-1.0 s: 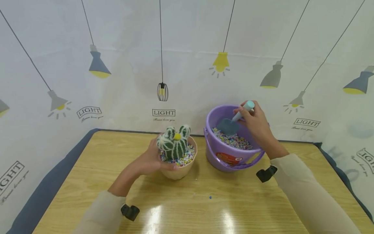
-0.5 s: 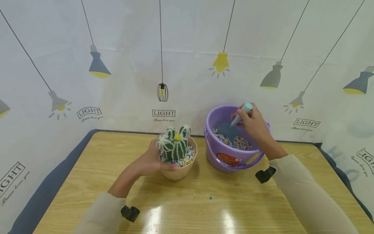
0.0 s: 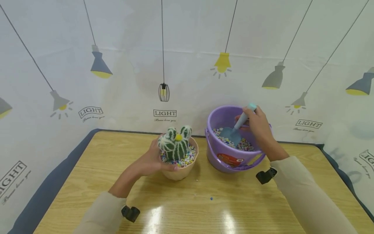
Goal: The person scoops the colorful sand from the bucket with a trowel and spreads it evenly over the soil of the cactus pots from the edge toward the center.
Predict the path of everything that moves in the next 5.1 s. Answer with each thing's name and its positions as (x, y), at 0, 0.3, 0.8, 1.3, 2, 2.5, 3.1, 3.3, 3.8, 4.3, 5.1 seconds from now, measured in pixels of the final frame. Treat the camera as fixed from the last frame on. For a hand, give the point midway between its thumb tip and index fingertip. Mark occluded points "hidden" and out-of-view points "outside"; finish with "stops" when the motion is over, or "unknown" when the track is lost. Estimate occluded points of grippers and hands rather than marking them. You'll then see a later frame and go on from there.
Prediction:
light blue plastic trowel: (236, 129) (238, 129) (239, 132) (239, 132) (239, 130) (241, 126) (244, 122) (245, 122) (248, 122) (245, 125) (243, 132)
right hand: (241, 109) (244, 109) (247, 111) (249, 112) (252, 111) (255, 110) (261, 107) (263, 107) (269, 107) (267, 110) (267, 116)

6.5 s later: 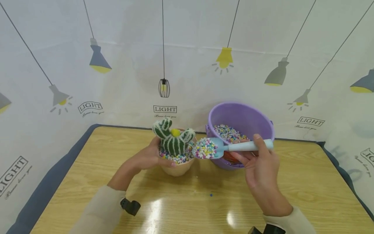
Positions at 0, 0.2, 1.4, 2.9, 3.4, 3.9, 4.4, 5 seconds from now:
light blue plastic trowel: (226, 148) (223, 148) (218, 143) (216, 130) (220, 123) (242, 110) (249, 113) (246, 115)
right hand: (252, 133) (247, 134) (241, 127) (231, 119) (241, 113) (266, 97) (267, 98) (259, 99)

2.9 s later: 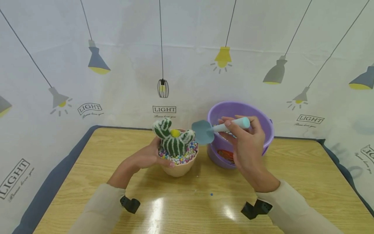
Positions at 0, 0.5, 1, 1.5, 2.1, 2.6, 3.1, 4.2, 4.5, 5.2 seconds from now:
light blue plastic trowel: (214, 129) (219, 123) (240, 109) (248, 112) (245, 114) (245, 116) (244, 117) (241, 127) stops
right hand: (230, 118) (239, 112) (264, 95) (266, 97) (257, 98) (252, 99) (249, 101) (249, 106) stops

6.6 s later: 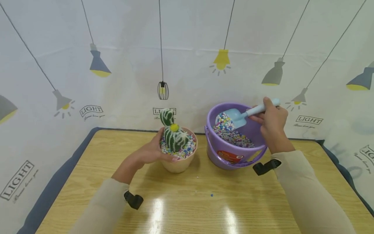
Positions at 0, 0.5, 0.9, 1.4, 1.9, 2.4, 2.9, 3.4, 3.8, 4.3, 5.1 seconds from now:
light blue plastic trowel: (244, 115) (232, 114) (219, 116) (213, 117) (213, 116) (214, 118) (215, 117) (217, 119) (217, 118) (218, 119) (217, 122)
right hand: (261, 101) (250, 98) (236, 98) (228, 98) stops

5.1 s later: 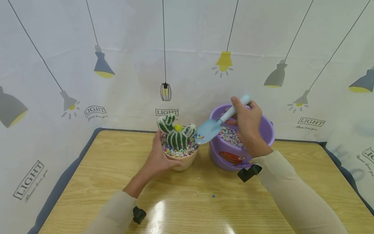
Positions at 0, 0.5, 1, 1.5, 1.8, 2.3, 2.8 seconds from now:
light blue plastic trowel: (219, 123) (214, 126) (210, 128) (218, 121) (233, 113) (247, 118) (242, 123)
cactus in a peach pot: (179, 144) (178, 143) (178, 142) (179, 141) (180, 138) (183, 134) (186, 131)
left hand: (174, 143) (175, 144) (175, 143) (175, 143) (176, 140) (179, 135) (183, 133)
right hand: (233, 100) (226, 102) (222, 104) (231, 98) (248, 90) (258, 96) (249, 103)

